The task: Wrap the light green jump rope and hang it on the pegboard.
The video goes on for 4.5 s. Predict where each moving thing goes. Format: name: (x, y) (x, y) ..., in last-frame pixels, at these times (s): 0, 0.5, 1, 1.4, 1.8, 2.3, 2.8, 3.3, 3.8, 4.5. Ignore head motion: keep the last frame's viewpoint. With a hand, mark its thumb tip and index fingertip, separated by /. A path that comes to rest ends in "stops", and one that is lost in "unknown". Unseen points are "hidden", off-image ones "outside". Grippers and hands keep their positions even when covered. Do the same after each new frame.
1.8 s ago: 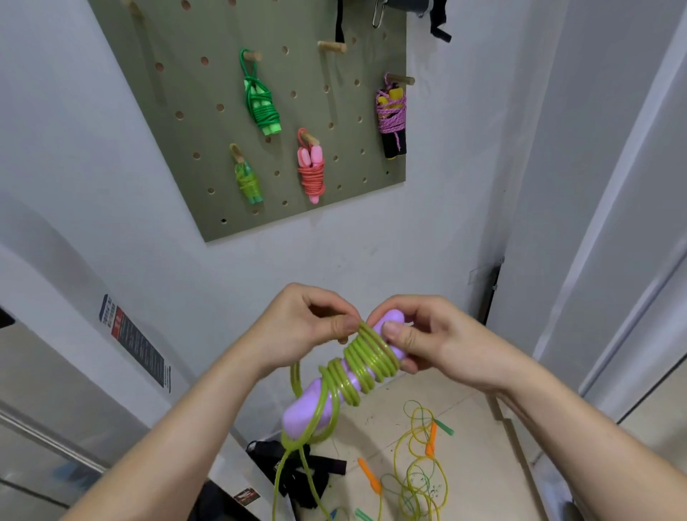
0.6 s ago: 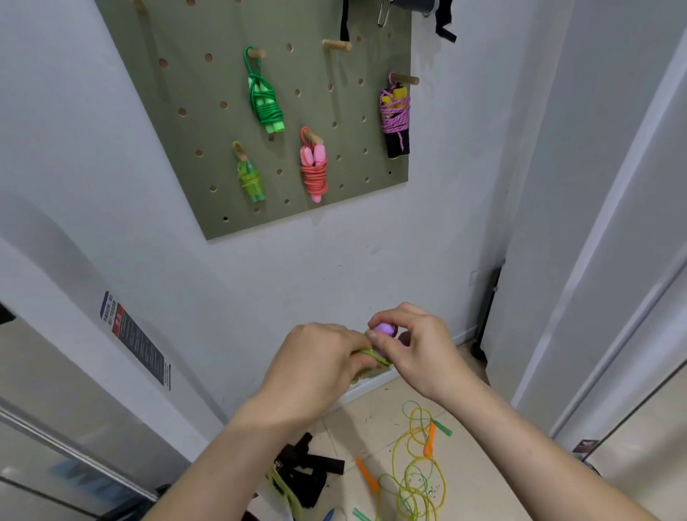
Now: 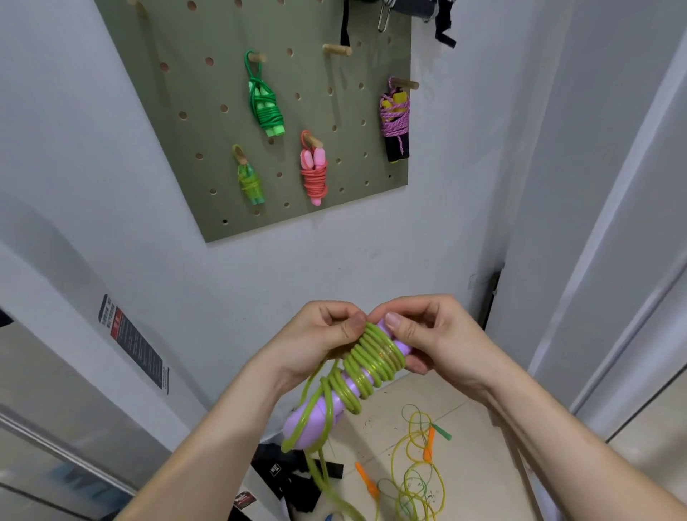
light green jump rope with purple handles: (354, 376) (366, 324) (367, 355) (381, 372) (384, 388) (369, 406) (404, 315) (364, 351) (361, 399) (376, 351)
left hand: (382, 323)/(375, 334) (364, 376)/(363, 350) (358, 359)/(343, 366) (371, 366)/(390, 342) (391, 384)/(368, 377) (360, 393)/(371, 384) (365, 349)/(378, 341) (317, 408)/(325, 391) (375, 394)/(351, 380) (363, 312)/(362, 324)
right hand: (381, 316)/(369, 325) (408, 293)/(397, 297) (384, 316)/(373, 316) (385, 324)/(373, 327) (398, 410)/(365, 311) (363, 442)/(339, 339) (416, 291)/(402, 323) (377, 327)/(386, 336) (350, 413)/(393, 381) (384, 351)/(378, 327)

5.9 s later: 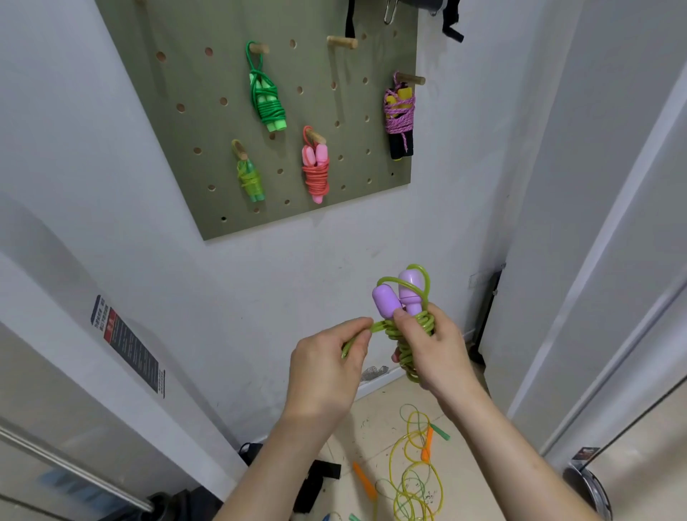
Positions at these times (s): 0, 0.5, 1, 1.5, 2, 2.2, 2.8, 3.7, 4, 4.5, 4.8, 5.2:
light green jump rope with purple handles: (408, 322) (403, 338) (392, 310) (383, 317) (379, 327) (382, 326) (399, 379) (391, 358) (412, 350) (446, 347) (429, 316) (358, 266)
left hand: (364, 328)/(375, 318) (378, 350)/(383, 328) (377, 316)/(369, 293) (368, 307)/(354, 289) (357, 312)/(348, 312) (364, 315)/(355, 311) (369, 323)/(369, 316) (403, 327)/(363, 353) (406, 304)/(357, 332) (420, 283)/(403, 302) (388, 250)/(385, 263) (308, 194)/(309, 206)
right hand: (396, 308)/(397, 320) (390, 312)/(389, 335) (372, 317)/(392, 288) (370, 319)/(393, 274) (368, 335)/(388, 283) (368, 334)/(391, 283) (394, 358)/(382, 316) (357, 364)/(349, 324) (375, 350)/(374, 339) (424, 323)/(406, 300) (391, 266)/(400, 278) (322, 229)/(321, 232)

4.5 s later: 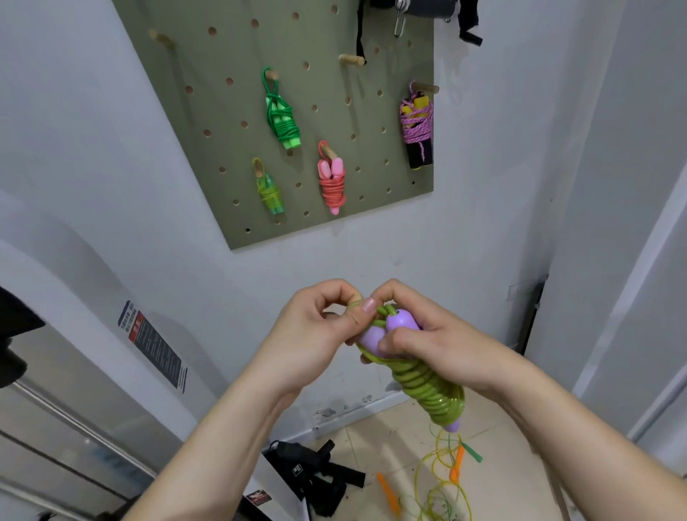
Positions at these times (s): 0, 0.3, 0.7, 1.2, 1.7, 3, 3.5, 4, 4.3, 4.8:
light green jump rope with purple handles: (413, 368) (406, 335) (341, 282) (313, 194) (376, 122) (353, 105) (350, 105) (350, 98) stops
left hand: (381, 304)/(364, 322) (362, 269)/(356, 282) (290, 215)/(288, 227) (266, 122)/(258, 134) (350, 58)/(353, 62) (347, 49)/(342, 58) (342, 47)/(338, 54) (324, 69)/(332, 73) (318, 153)/(324, 168) (323, 373)/(337, 372)
right hand: (381, 344)/(370, 319) (361, 285)/(371, 297) (301, 248)/(298, 250) (269, 142)/(279, 155) (356, 64)/(356, 75) (353, 83)/(357, 65) (354, 76)/(350, 63) (379, 109)/(373, 93) (364, 176)/(355, 172) (394, 372)/(394, 369)

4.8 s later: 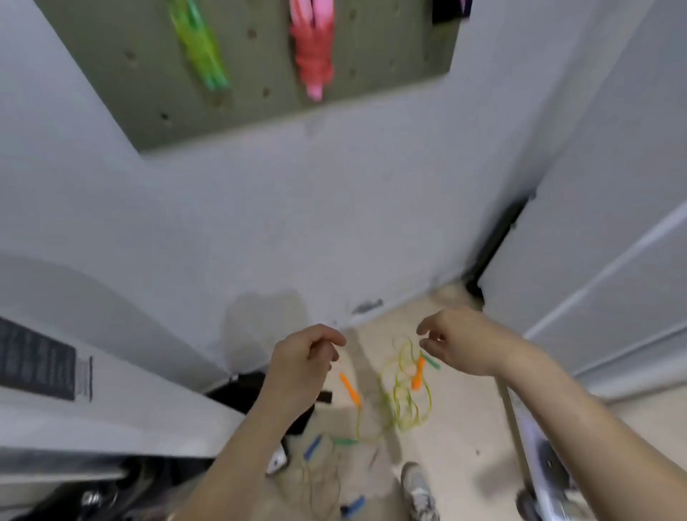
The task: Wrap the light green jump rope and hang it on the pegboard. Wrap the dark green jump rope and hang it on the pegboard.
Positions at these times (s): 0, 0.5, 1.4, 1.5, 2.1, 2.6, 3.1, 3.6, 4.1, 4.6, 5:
dark green jump rope with green handles: (399, 395) (399, 395) (374, 423) (365, 423) (372, 375) outside outside outside outside outside outside
left hand: (319, 345)/(346, 348) (355, 487)/(363, 486) (361, 430)/(368, 419) (361, 419)/(371, 407) (404, 405)/(413, 318) outside/(686, 520) unknown
right hand: (420, 338)/(413, 330) (404, 487)/(394, 458) (366, 450)/(365, 420) (364, 431)/(364, 423) (546, 190)/(530, 229) unknown

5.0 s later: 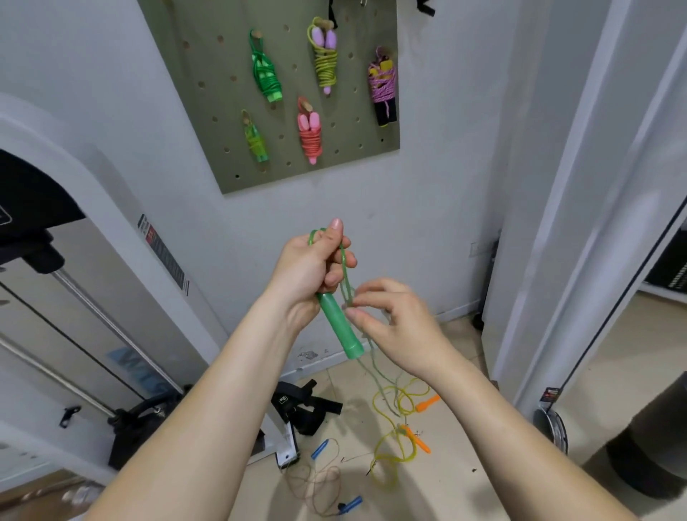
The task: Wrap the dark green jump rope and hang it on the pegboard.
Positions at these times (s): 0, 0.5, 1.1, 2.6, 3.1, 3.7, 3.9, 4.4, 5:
dark green jump rope with green handles: (341, 320) (366, 353) (297, 333) (422, 361) (405, 321) (325, 209) (323, 197) (347, 191) (340, 202)
left hand: (338, 219)/(344, 242) (388, 355)/(392, 368) (306, 239)/(321, 258) (398, 278)/(413, 285) (379, 272)/(398, 297) (301, 182)/(332, 191) (302, 172)/(321, 181) (312, 217)/(325, 212) (333, 197)/(335, 194)
right hand: (346, 310)/(344, 312) (402, 196)/(393, 200) (378, 349)/(379, 376) (418, 341)/(405, 323) (386, 327)/(383, 316) (317, 210)/(309, 223) (313, 201)/(306, 207) (347, 212)/(350, 189) (325, 204)/(332, 202)

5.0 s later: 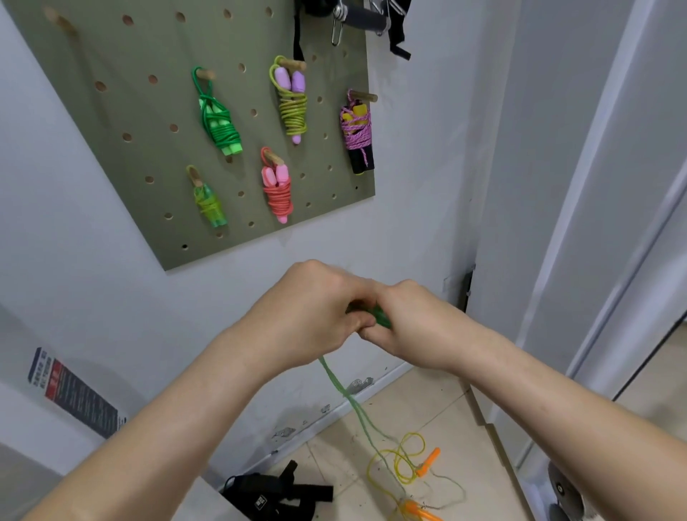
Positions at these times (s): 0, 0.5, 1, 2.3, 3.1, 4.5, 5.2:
dark green jump rope with green handles: (378, 317) (360, 302) (377, 267) (373, 296) (369, 311) (376, 292) (384, 310)
left hand: (372, 315)/(374, 309) (365, 267)/(354, 303) (352, 298)/(362, 306) (358, 310)/(365, 334) (361, 332)/(360, 322) (378, 291)/(385, 302) (352, 354)/(355, 343)
right hand: (354, 320)/(359, 311) (358, 310)/(362, 321) (379, 276)/(402, 264) (377, 292)/(397, 285) (369, 318)/(375, 308) (391, 275)/(404, 278) (397, 278)/(396, 284)

